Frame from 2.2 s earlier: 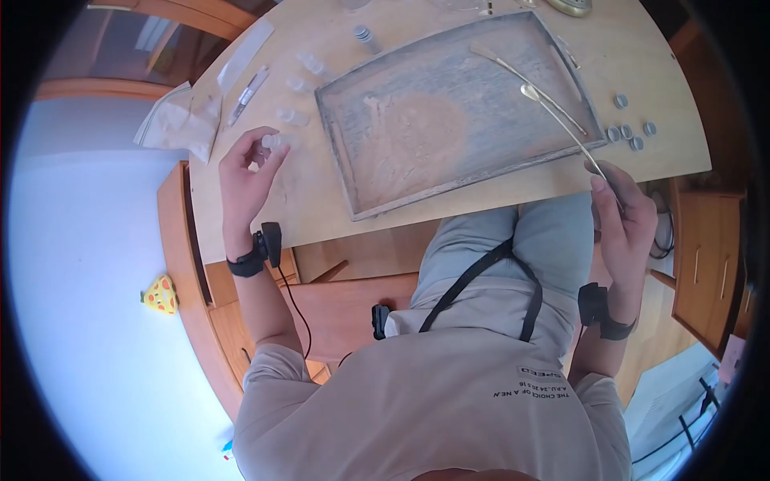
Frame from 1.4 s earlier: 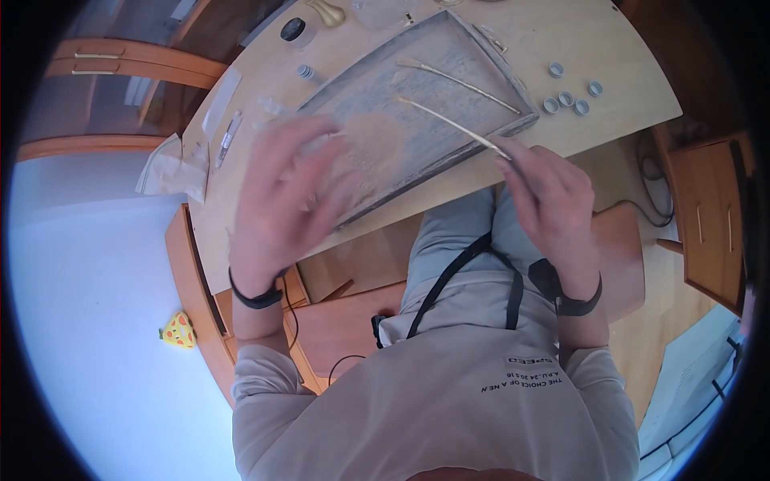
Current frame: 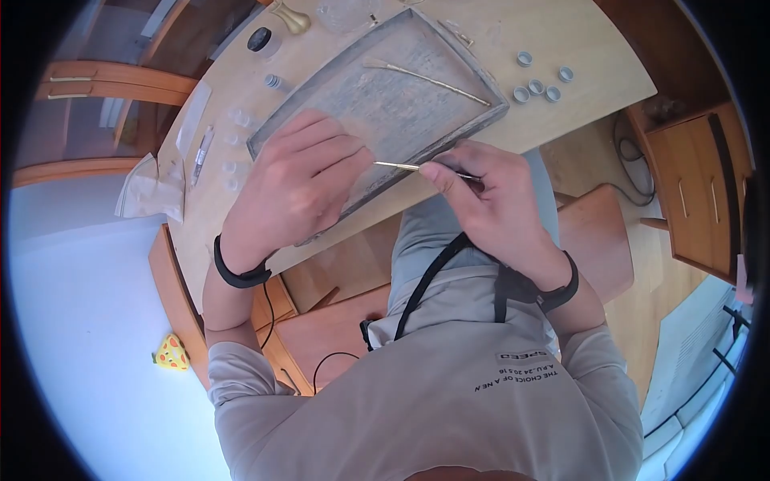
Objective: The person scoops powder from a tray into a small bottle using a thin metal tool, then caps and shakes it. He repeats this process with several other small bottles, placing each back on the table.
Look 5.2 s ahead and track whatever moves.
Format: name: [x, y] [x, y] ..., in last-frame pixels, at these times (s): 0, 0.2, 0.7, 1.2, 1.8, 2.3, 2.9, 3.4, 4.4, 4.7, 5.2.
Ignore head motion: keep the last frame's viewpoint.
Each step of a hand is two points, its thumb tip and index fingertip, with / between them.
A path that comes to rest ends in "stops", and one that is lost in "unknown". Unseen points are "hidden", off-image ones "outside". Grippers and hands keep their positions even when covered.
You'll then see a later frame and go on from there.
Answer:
long thin gold spoon: [409, 167] [406, 164] [410, 157] [473, 92] stops
small frosted bottle with white label: [280, 85] [280, 85] [280, 85] [279, 83] [299, 101] [309, 115] [295, 120] [279, 137] stops
small silver screw cap: [271, 81] [271, 81] [271, 81] [283, 84] [305, 92] [333, 101] [315, 107] [295, 132] [379, 80] [577, 69] [562, 74]
left hand: [343, 177]/[366, 156] [334, 178]/[351, 156] [335, 162]/[345, 133] [284, 86]/[282, 73] [305, 119]/[317, 72] [304, 131]/[311, 88] [294, 138]/[300, 108] [274, 151]/[287, 119] [275, 153]/[283, 123] [276, 141]/[281, 112] [279, 142]/[276, 118]
right hand: [433, 180]/[431, 170] [449, 179]/[453, 162] [452, 165]/[460, 154] [508, 112]/[518, 97] [404, 148]/[414, 117] [314, 117]/[331, 94] [320, 131]/[329, 101] [319, 137]/[290, 128] [397, 87]/[373, 64] [568, 74]/[575, 61] [575, 82]/[585, 71]

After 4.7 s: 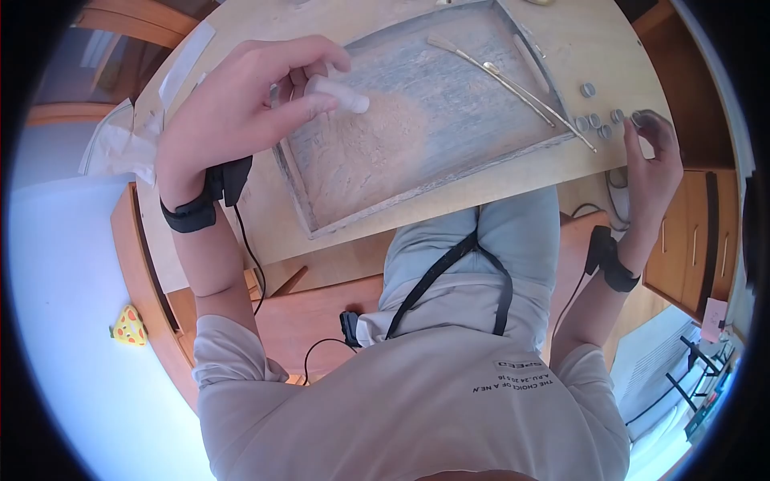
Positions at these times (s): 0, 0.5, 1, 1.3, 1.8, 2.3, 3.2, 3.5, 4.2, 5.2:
long thin gold spoon: [544, 106] [544, 106] [544, 109] [560, 111] [481, 132] [460, 127] [424, 120] [412, 130] [434, 157] [451, 142]
small frosted bottle with white label: [338, 95] [339, 96] [339, 93] [339, 88] [339, 72] [319, 60] [328, 63] [325, 66] [326, 74] [333, 92]
small silver screw cap: [638, 120] [631, 124] [623, 128] stops
left hand: [323, 104]/[339, 67] [327, 105]/[332, 73] [333, 100]/[340, 53] [330, 95]/[336, 62] [306, 86]/[323, 48] [283, 72]/[297, 39] [293, 69]/[307, 43] [290, 68]/[305, 34] [309, 77]/[322, 55] [316, 106]/[331, 77]
right hand: [627, 121]/[636, 111] [627, 128]/[637, 120] [570, 138]/[578, 123] [585, 156]/[588, 144] [529, 176]/[533, 158] [506, 176]/[516, 157] [450, 161]/[445, 137] [458, 152]/[427, 170] [464, 201]/[464, 194] [514, 173]/[481, 184]

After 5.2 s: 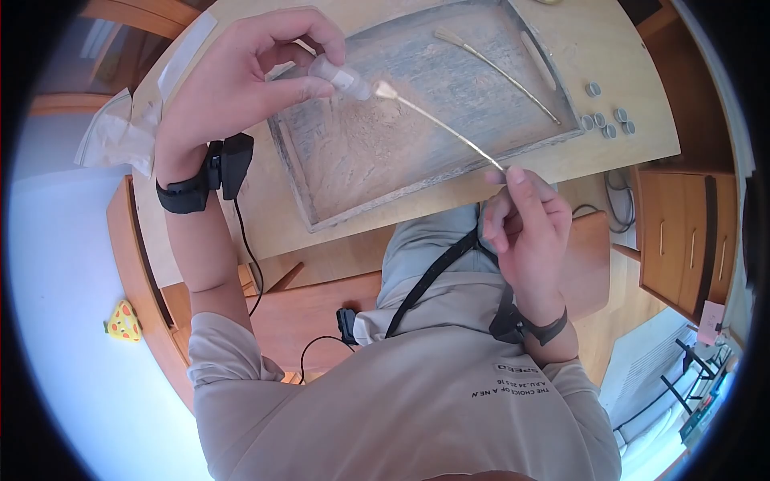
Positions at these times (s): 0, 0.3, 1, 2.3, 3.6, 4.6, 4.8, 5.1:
long thin gold spoon: [457, 136] [441, 132] [440, 118] [405, 136] [525, 102] [399, 138] [451, 113] [439, 115]
small frosted bottle with white label: [340, 78] [352, 89] [346, 83] [352, 78] hidden [359, 72] [352, 75] [352, 78]
left hand: [321, 93]/[338, 64] [329, 98]/[340, 67] [333, 95]/[348, 62] [340, 88]/[354, 60] unknown
right hand: [522, 168]/[488, 179] [473, 172]/[448, 188] [449, 178]/[430, 193] [422, 188]/[415, 208] [493, 154]/[461, 164] [403, 188]/[396, 197] [431, 181]/[421, 185] [423, 184]/[416, 188]

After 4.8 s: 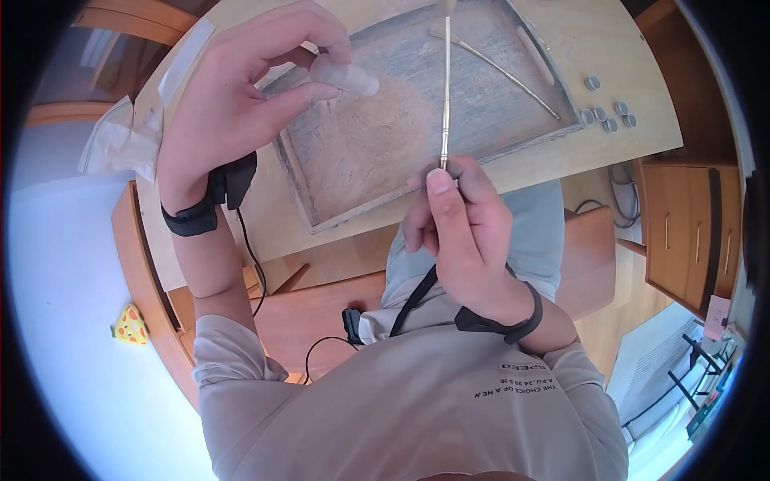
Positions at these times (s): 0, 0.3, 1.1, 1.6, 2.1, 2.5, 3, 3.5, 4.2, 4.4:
long thin gold spoon: [446, 111] [434, 114] [433, 107] [396, 134] [440, 116] [455, 111] [410, 130] [420, 112] [402, 130] [403, 133]
right hand: [428, 180]/[418, 184] [420, 184]/[414, 188] [417, 178]/[421, 183] [407, 196]/[411, 196] [438, 178]/[434, 174] [446, 171]/[442, 167] [423, 181]/[418, 177] [436, 168]/[418, 165] [429, 181]/[418, 181] [431, 181]/[428, 183]

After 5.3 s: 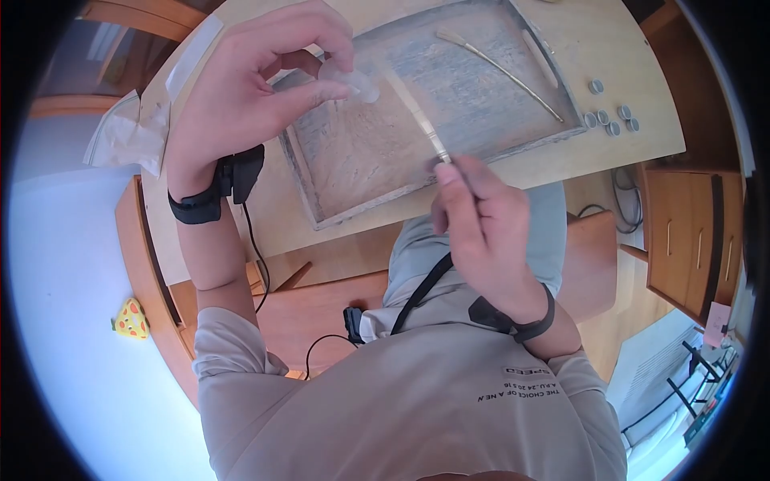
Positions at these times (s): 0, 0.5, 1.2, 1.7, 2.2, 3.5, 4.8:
long thin gold spoon: [426, 126] [433, 113] [407, 123] [420, 117] [490, 127] [437, 132] [435, 133]
small frosted bottle with white label: [349, 82] [345, 77] [347, 75] [355, 80] [344, 64] [343, 56] [345, 78]
left hand: [340, 93]/[346, 67] [331, 90]/[341, 62] [332, 89]/[333, 72] [328, 100]/[324, 86] [320, 88]/[325, 58] [298, 55]/[309, 39] [327, 98]/[334, 74]
right hand: [439, 173]/[434, 179] [441, 164]/[437, 171] [424, 180]/[416, 191] [431, 172]/[428, 194] [521, 180]/[520, 159] [486, 156]/[467, 193] [446, 184]/[436, 183]

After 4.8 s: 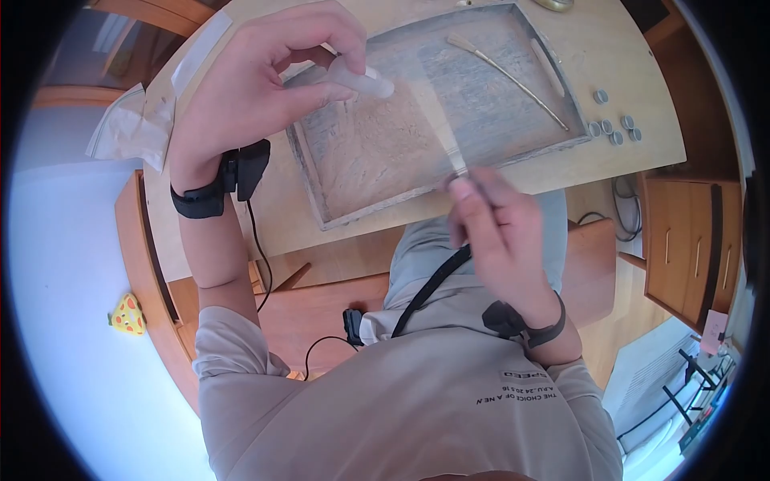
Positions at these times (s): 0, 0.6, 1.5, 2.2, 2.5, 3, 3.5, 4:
long thin gold spoon: [446, 138] [469, 124] [433, 139] [461, 139] [441, 144] [483, 137] [505, 129] [585, 144]
small frosted bottle with white label: [361, 79] [367, 80] [371, 75] [376, 86] [375, 95] [381, 71] [342, 50] [275, 25]
left hand: [342, 99]/[351, 76] [339, 104]/[340, 83] [347, 98]/[364, 58] [365, 93]/[372, 70] [363, 85]/[352, 76] [371, 77]/[347, 59] [336, 65]/[360, 27] [278, 32]/[275, 8]
right hand: [456, 188]/[445, 187] [458, 183]/[448, 199] [456, 195]/[444, 205] [462, 188]/[444, 192] [452, 190]/[445, 203] [477, 182]/[462, 200] [506, 185]/[484, 185] [598, 189]/[584, 176]

